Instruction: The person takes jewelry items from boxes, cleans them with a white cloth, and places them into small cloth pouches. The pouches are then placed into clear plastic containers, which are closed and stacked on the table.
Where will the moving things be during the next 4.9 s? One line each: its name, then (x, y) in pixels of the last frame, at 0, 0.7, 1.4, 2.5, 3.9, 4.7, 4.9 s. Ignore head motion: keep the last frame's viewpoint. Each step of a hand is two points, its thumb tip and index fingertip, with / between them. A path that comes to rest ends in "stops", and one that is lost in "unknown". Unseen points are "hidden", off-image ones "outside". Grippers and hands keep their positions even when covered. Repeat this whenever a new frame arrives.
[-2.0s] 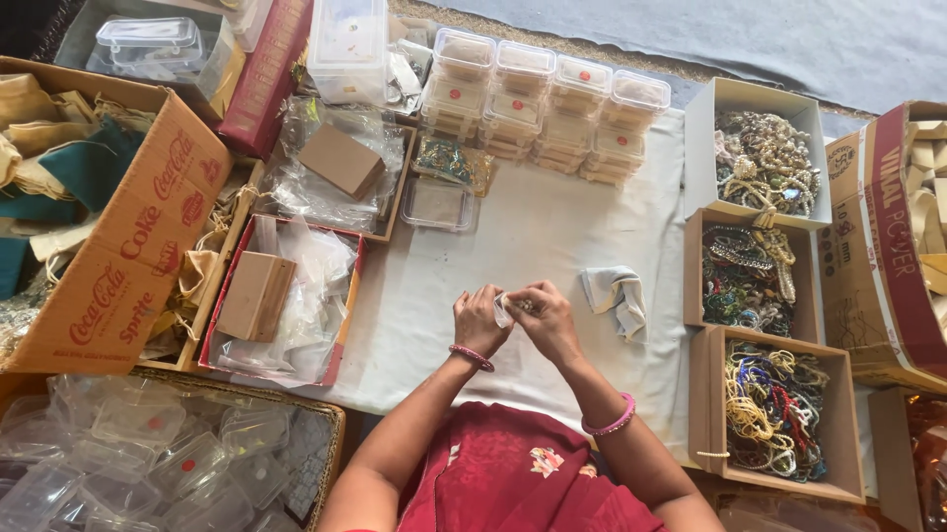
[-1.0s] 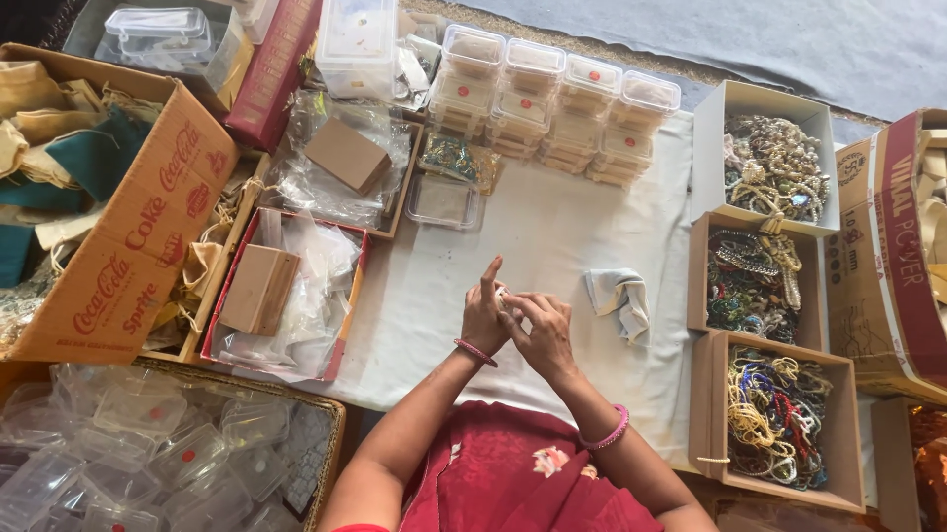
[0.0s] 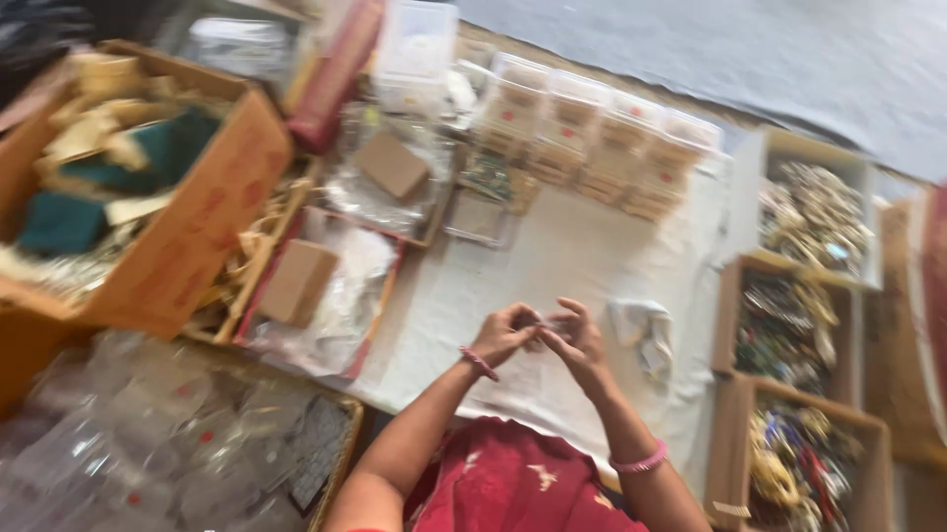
small jewelry piece in clear plastic bag: (547, 324) (557, 341) (560, 348) (540, 339) hidden hidden hidden
beige drawstring cloth pouch: hidden (247, 247) (523, 260) (525, 302) (536, 290) (537, 284) (547, 260)
left hand: (538, 320)/(538, 317) (260, 250)/(239, 252) (512, 276)/(508, 266) (521, 336)/(520, 328) (514, 325)/(511, 309) stops
right hand: (549, 328)/(554, 312) (572, 342)/(574, 340) (568, 355)/(566, 330) (538, 336)/(546, 321) (534, 321)/(534, 310) (524, 332)/(533, 293) (547, 289)/(550, 270)

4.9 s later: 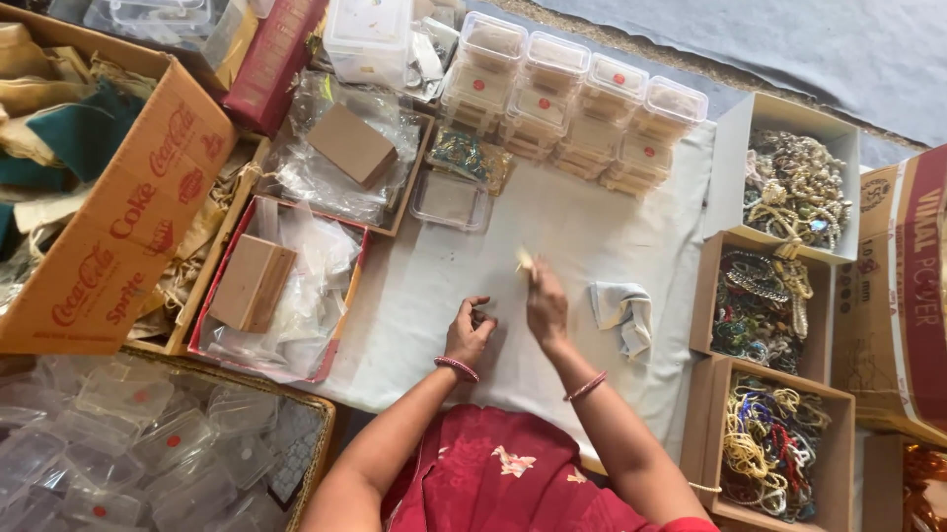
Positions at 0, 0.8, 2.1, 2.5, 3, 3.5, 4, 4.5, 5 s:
beige drawstring cloth pouch: (525, 262) (452, 268) stops
white cleaning cloth: (623, 313) (593, 277) (502, 290) (507, 299) (598, 303) (537, 302) (510, 298) (509, 295) (504, 302)
small clear plastic container with hinged lid: hidden hidden hidden (342, 301) (523, 302) (513, 303) (524, 298) stops
left hand: (492, 321)/(487, 302) (250, 401)/(196, 410) (164, 450)/(174, 451) (264, 350)/(256, 354) (514, 328)/(518, 311) (500, 321)/(495, 270) (508, 323)/(489, 264) (501, 315)/(489, 263) (495, 309)/(488, 268)
right hand: (526, 281)/(530, 260) (589, 291)/(583, 281) (513, 309)/(493, 290) (516, 325)/(510, 304) (595, 329)/(599, 296) (528, 320)/(518, 296) (518, 318)/(514, 288) (519, 311)/(515, 287) (511, 321)/(504, 296)

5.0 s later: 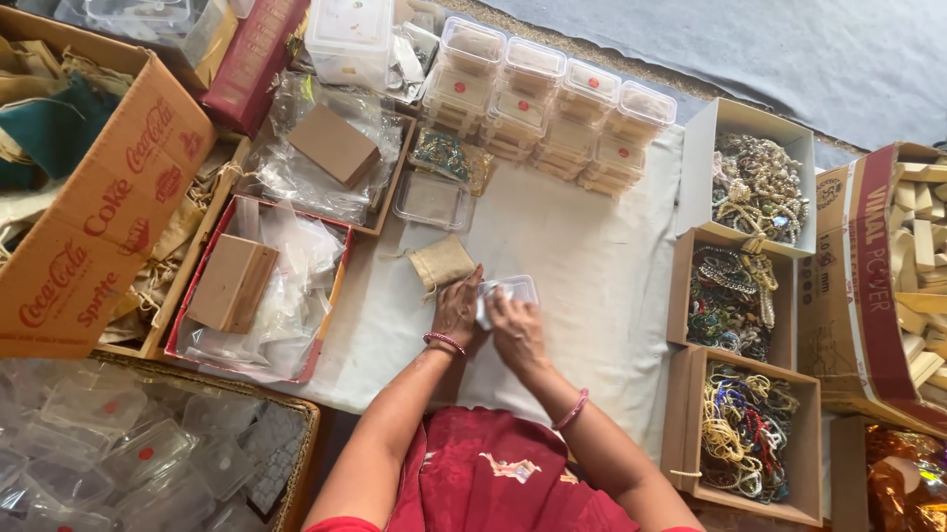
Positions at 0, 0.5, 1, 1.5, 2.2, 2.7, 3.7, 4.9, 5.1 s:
white cleaning cloth: (493, 301) (531, 312) (538, 272) (540, 290) (505, 306) (504, 312) (530, 274) (538, 272) (500, 300)
small clear plastic container with hinged lid: (509, 299) (504, 295) (509, 305) (531, 291) (523, 301) (522, 303) (512, 302) stops
left hand: (484, 310)/(476, 269) (493, 324)/(477, 266) (501, 334)/(481, 271) (504, 288)/(528, 301) (503, 339)/(502, 275) (502, 340)/(497, 274) (504, 342)/(491, 274) (503, 340)/(489, 270) (501, 334)/(488, 268)
right hand: (500, 320)/(492, 295) (531, 322)/(505, 308) (545, 301)/(525, 280) (549, 320)/(540, 292) (522, 323)/(502, 307) (513, 326)/(496, 318) (529, 292)/(528, 267) (529, 287)/(528, 276) (506, 309)/(500, 302)

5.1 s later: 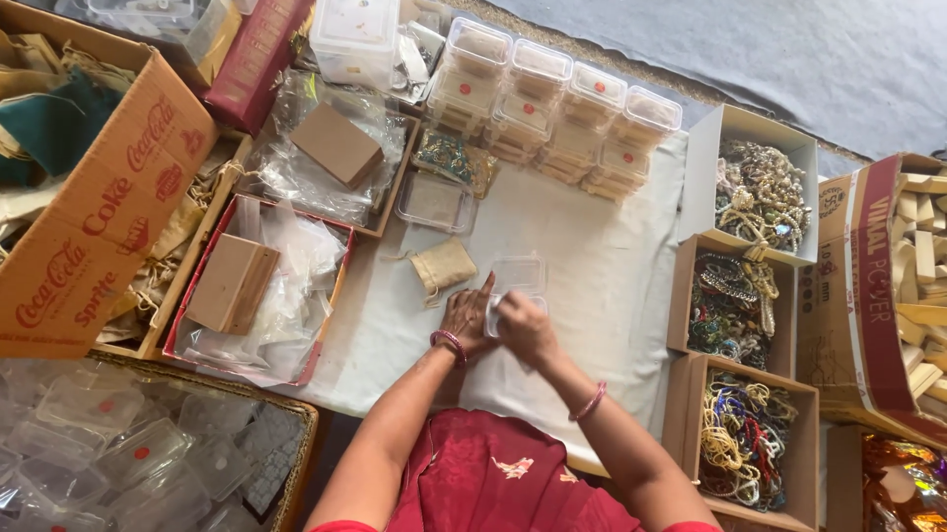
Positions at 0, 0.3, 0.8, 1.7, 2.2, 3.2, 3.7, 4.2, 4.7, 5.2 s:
beige drawstring cloth pouch: (442, 266) (442, 266) (448, 269) (519, 328) (522, 323) (524, 321) (526, 321) (521, 324) stops
white cleaning cloth: (500, 304) (532, 319) (622, 321) stops
small clear plastic container with hinged lid: (516, 303) (516, 306) (515, 312) (519, 315) (523, 311) (524, 315) (526, 321) (522, 324) (519, 321) (518, 317)
left hand: (500, 339)/(489, 272) (503, 341)/(495, 274) (437, 286)/(435, 270) (503, 343)/(508, 334) (518, 329)/(514, 312) (506, 335)/(501, 330) (473, 350)/(472, 345) (497, 350)/(502, 323) (493, 344)/(499, 326) (492, 328)/(507, 305)
right hand: (506, 314)/(500, 307) (542, 315)/(533, 307) (527, 322)/(532, 297) (537, 350)/(533, 334) (534, 330)/(536, 312) (546, 299)/(566, 273) (529, 358)/(533, 336) (520, 350)/(517, 329) (520, 353)/(522, 322) (533, 333)/(538, 303)

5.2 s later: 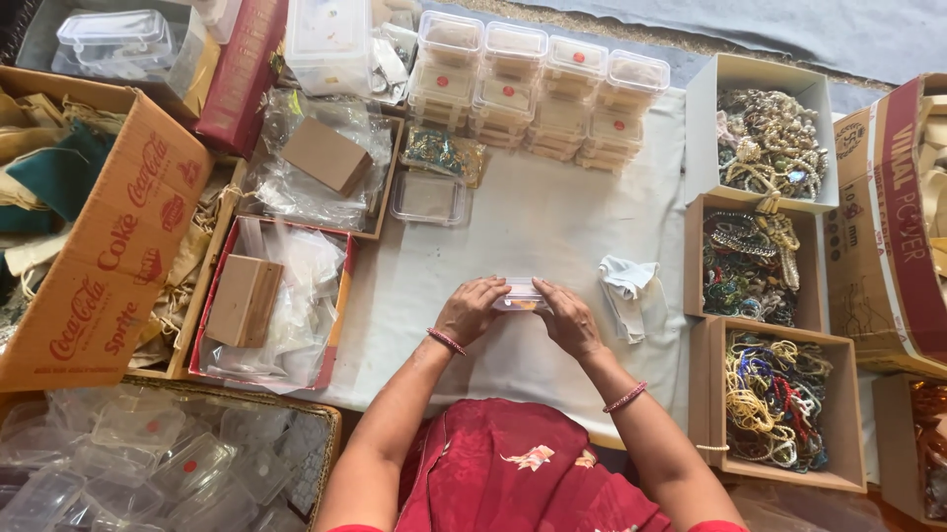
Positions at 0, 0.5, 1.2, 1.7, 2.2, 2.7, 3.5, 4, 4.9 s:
small clear plastic container with hinged lid: (519, 296) (510, 296) (508, 300) (548, 198) (577, 107) stops
left hand: (495, 310)/(507, 286) (502, 314)/(501, 282) (497, 314)/(496, 291) (496, 293)/(485, 270) (497, 282)/(489, 282) (498, 279)/(491, 278) (496, 284)/(490, 281) (499, 280)/(495, 277) (502, 274)/(499, 267)
right hand: (537, 310)/(536, 279) (524, 307)/(521, 282) (523, 308)/(517, 287) (551, 215)/(559, 197) (573, 129)/(571, 109) (556, 134)/(567, 106) (554, 125)/(561, 110) (592, 139)/(611, 111) (717, 264)/(724, 262)

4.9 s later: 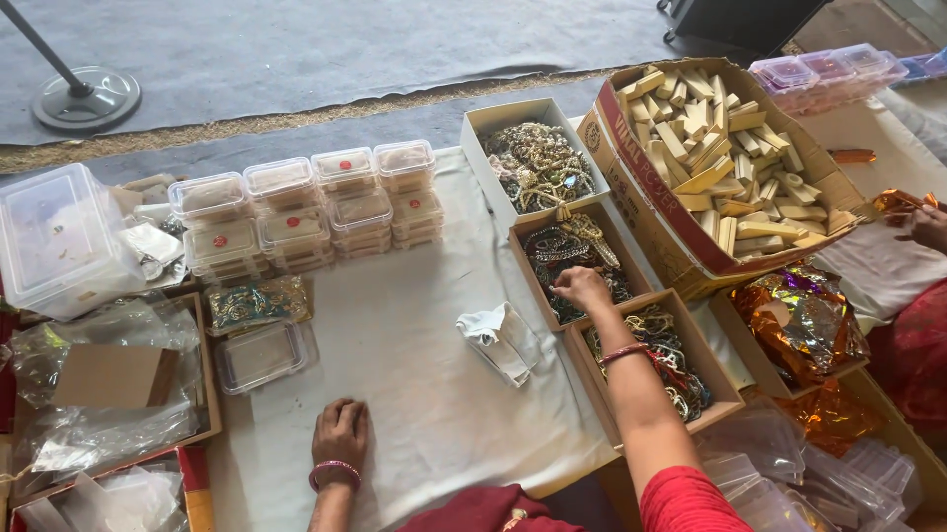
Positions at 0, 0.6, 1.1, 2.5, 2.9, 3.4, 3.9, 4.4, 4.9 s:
white cleaning cloth: (494, 341) (494, 341) (494, 341) (414, 375) (455, 367) (440, 398) (417, 389) (424, 407) (391, 400)
green, red and white beaded necklace: hidden (608, 264) (439, 412) (386, 423) (407, 414) (397, 416) (392, 423) (405, 402) (414, 382)
left hand: (364, 411)/(358, 405) (382, 419)/(375, 409) (439, 404)/(413, 346) (353, 429)/(350, 424) (355, 431)/(353, 429) (350, 434)/(342, 435) (358, 442)/(365, 427) (376, 436)/(377, 424) (351, 438)/(345, 433)
right hand: (551, 292)/(556, 286) (608, 238)/(605, 237) (438, 368)/(437, 359) (419, 403)/(406, 394) (456, 386)/(441, 380) (447, 416)/(429, 413) (418, 415)/(396, 408) (435, 432)/(412, 425) (396, 424)/(369, 415)

